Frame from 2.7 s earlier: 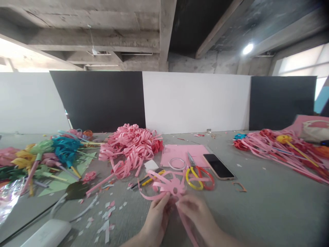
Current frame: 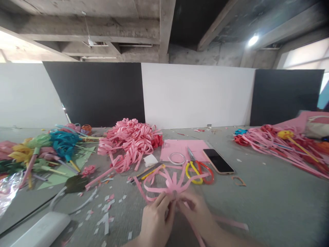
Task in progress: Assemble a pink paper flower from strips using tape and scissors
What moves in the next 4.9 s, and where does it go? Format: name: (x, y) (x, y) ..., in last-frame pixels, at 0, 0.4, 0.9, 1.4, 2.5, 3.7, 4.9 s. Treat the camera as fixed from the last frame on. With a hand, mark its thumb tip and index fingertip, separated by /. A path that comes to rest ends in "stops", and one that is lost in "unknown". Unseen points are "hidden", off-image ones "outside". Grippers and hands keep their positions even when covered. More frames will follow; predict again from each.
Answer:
left hand: (172, 202)/(176, 204) (173, 202)/(178, 205) (172, 200)/(174, 207) (132, 193)/(139, 194) (169, 195)/(171, 203) (175, 196)/(174, 206) (183, 197)/(176, 201)
right hand: (178, 201)/(174, 206) (178, 202)/(175, 206) (178, 202)/(175, 208) (178, 193)/(178, 200) (179, 194)/(177, 196) (184, 193)/(179, 192) (183, 190)/(181, 191)

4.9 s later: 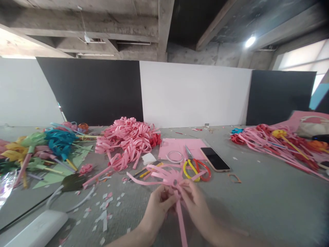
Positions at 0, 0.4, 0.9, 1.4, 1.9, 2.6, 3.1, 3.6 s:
left hand: (181, 193)/(174, 198) (176, 191)/(163, 199) (176, 192)/(163, 200) (173, 192)/(165, 202) (175, 190)/(165, 201) (177, 193)/(168, 204) (173, 191)/(172, 196) (173, 191)/(169, 201)
right hand: (181, 187)/(179, 188) (180, 190)/(178, 189) (179, 191)/(178, 190) (179, 192)/(178, 194) (179, 192)/(177, 194) (181, 190)/(180, 188) stops

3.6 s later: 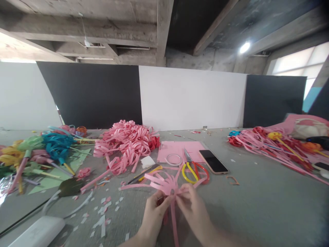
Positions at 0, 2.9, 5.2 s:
right hand: (178, 196)/(179, 194) (176, 196)/(178, 190) (176, 194)/(173, 198)

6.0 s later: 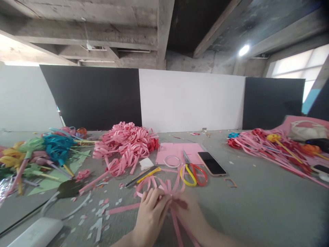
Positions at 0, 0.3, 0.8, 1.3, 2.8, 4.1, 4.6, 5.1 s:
left hand: (167, 201)/(172, 198) (167, 202)/(173, 199) (167, 200)/(174, 197) (167, 200)/(174, 199) (167, 200)/(173, 201) (164, 198)/(169, 203) (154, 195)/(156, 201) (128, 184)/(128, 189)
right hand: (171, 202)/(165, 202) (172, 203)/(166, 203) (170, 202)/(169, 209) (171, 203)/(168, 209) (170, 201)/(170, 209) (170, 201)/(168, 207) (174, 193)/(173, 200) (174, 194)/(172, 196)

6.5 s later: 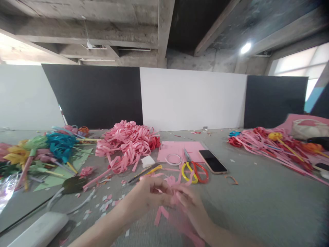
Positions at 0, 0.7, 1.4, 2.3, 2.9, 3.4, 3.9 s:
pink paper strip flower: (172, 187) (169, 185) (169, 186) (168, 187) (169, 186) (169, 186) (166, 191)
left hand: (175, 199)/(172, 199) (173, 209)/(172, 206) (170, 208)/(179, 208) (171, 207)/(179, 200) (167, 206)/(177, 196) (163, 204)/(176, 193) (169, 211)/(174, 206)

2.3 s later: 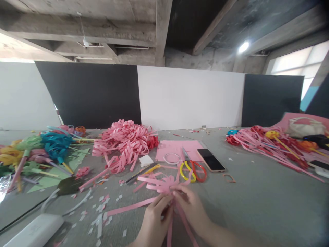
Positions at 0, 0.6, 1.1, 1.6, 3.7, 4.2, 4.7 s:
pink paper strip: hidden hidden hidden hidden hidden (172, 164) (150, 146)
left hand: (169, 206)/(177, 199) (165, 206)/(175, 195) (160, 203)/(174, 192) (166, 211)/(172, 206) (172, 167)/(172, 164) (171, 165)/(169, 163) (133, 140)/(133, 144)
right hand: (175, 191)/(170, 190) (175, 190)/(172, 188) (175, 189)/(172, 189) (172, 196)/(169, 196) (173, 198)/(168, 198) stops

